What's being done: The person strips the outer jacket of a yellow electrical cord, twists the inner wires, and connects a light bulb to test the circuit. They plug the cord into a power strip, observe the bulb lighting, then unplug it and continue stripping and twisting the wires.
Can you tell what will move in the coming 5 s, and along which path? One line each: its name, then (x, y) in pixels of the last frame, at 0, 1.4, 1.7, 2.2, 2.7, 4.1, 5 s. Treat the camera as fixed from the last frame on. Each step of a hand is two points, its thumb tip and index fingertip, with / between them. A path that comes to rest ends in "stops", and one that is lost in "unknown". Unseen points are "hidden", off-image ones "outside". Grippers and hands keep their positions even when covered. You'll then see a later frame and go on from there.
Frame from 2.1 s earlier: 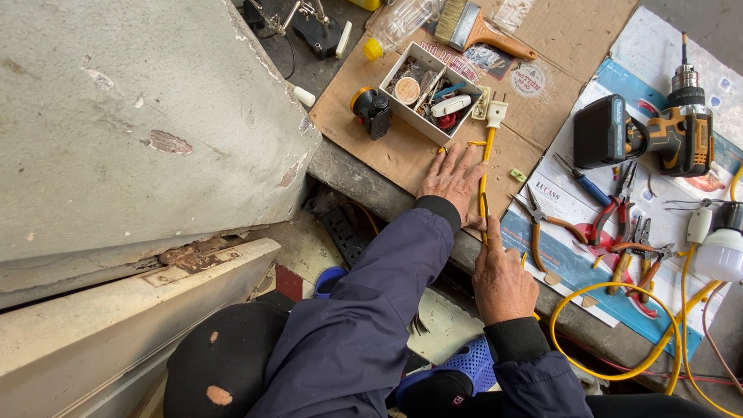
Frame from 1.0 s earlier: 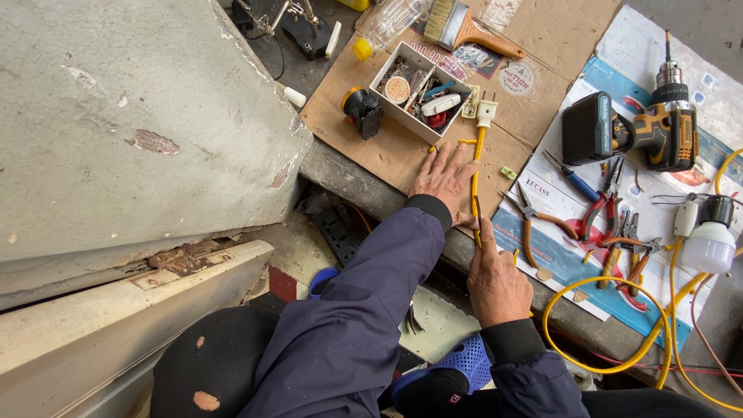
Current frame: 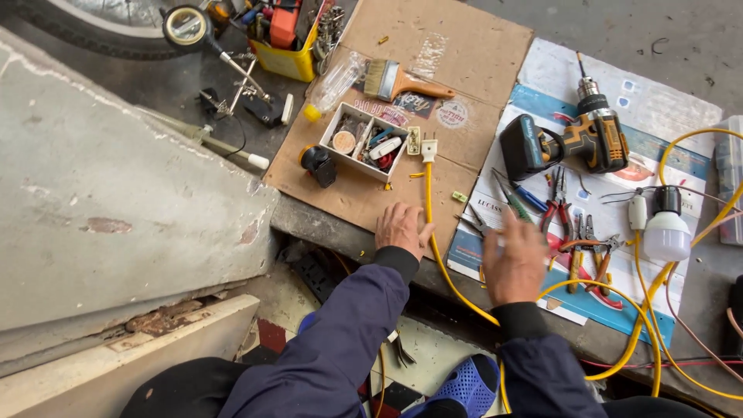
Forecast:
yellow electrical cord with white plug: (447, 279) (448, 334) (452, 335) (452, 325) (458, 334) (459, 331) (459, 344)
green and silver utility knife: (513, 202) (526, 221) stops
left hand: (436, 225)/(420, 213) (452, 338)/(448, 328) (450, 347)/(448, 332) (457, 339)/(452, 328) (465, 345)/(459, 333) (459, 344)/(456, 334) (461, 353)/(457, 336)
right hand: (489, 235)/(499, 213) (463, 357)/(457, 362) (466, 358)/(461, 356) (463, 353)/(469, 357) (469, 345)/(468, 343) (464, 351)/(470, 348) (470, 361)/(464, 352)

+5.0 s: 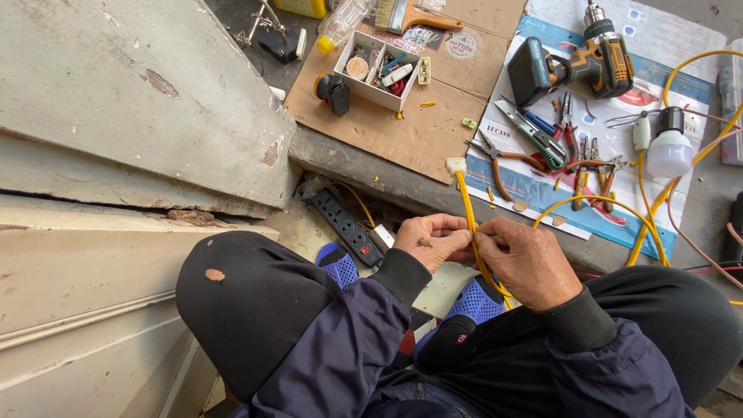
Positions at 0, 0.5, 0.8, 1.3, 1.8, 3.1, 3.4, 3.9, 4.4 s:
yellow electrical cord with white plug: (472, 230) (470, 230) (468, 230) (474, 236) (470, 230) (494, 235) (528, 206) (564, 192) (492, 180)
left hand: (474, 237)/(470, 228) (471, 244)/(471, 239) (473, 245)/(473, 237) (470, 242)/(471, 231) (471, 231)/(466, 227) (480, 219)/(466, 209) (505, 203)/(509, 206) (374, 312)/(386, 293) (451, 221)/(456, 222)
right hand: (484, 239)/(477, 235) (480, 245)/(479, 244) (477, 244)/(477, 243) (485, 240)/(475, 236) (484, 238)/(477, 230) (514, 237)/(496, 235) (553, 206)/(525, 201) outside (740, 57)/outside

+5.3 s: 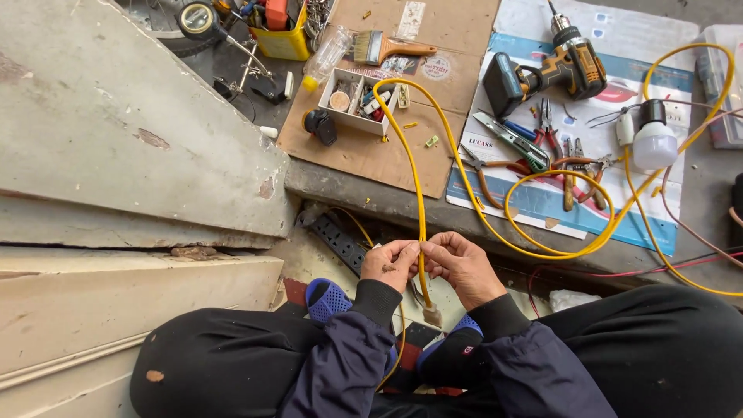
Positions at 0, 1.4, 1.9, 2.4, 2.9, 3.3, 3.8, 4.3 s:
yellow electrical cord with white plug: (421, 221) (420, 230) (428, 232) (429, 230) (429, 228) (428, 227) (432, 222) (437, 204)
right hand: (423, 244)/(428, 246) (425, 257)/(423, 250) (428, 260)/(426, 251) (427, 258)/(428, 247) (428, 258)/(428, 247) (426, 256)/(426, 246) (424, 249)/(425, 247) (443, 221)/(437, 221)

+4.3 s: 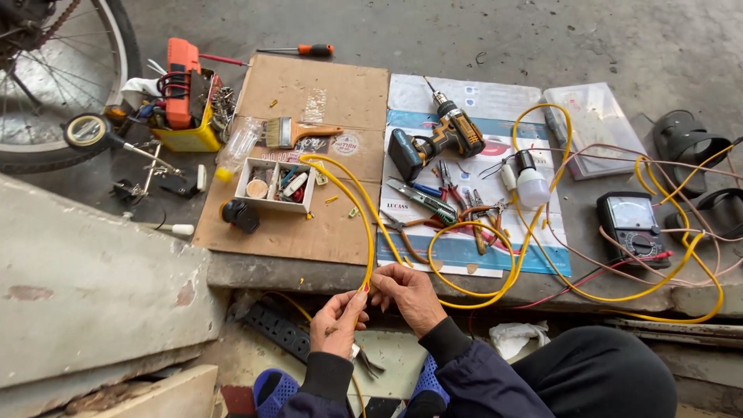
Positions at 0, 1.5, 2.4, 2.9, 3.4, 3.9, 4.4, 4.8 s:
yellow electrical cord with white plug: (370, 262) (363, 259) (358, 279) (360, 276) (358, 275) (363, 277) (372, 282) (370, 283)
orange-handled wire cutters: (488, 210) (491, 242) (383, 292) stops
left hand: (360, 298)/(363, 299) (342, 301)/(338, 270) (346, 308)/(345, 302) (336, 298)/(345, 293) (341, 308)/(344, 301) (346, 316)/(349, 314) (347, 311)/(350, 306) (352, 306)/(351, 300)
right hand: (378, 278)/(373, 280) (507, 223)/(506, 227) (356, 305)/(358, 299) (353, 305)/(353, 298) (360, 296)/(357, 290) (365, 300)/(357, 294) (365, 308)/(361, 290) (359, 315)/(358, 290)

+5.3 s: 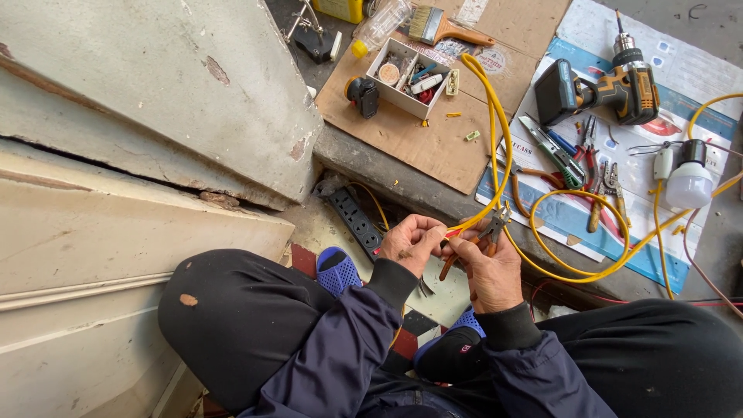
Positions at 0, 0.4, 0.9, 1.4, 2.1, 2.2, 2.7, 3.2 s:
yellow electrical cord with white plug: (478, 217) (475, 217) (474, 215) (472, 215) (467, 207) stops
orange-handled wire cutters: (488, 235) (487, 235) (486, 235) (484, 234) (479, 263) (472, 261) (468, 260) (484, 251)
right hand: (453, 241)/(467, 220) (453, 243)/(467, 218) (454, 242)/(468, 220) (451, 241)/(465, 221) (476, 267)/(460, 265) (468, 269)/(461, 280) (460, 265)/(456, 267) (474, 259)/(475, 274)

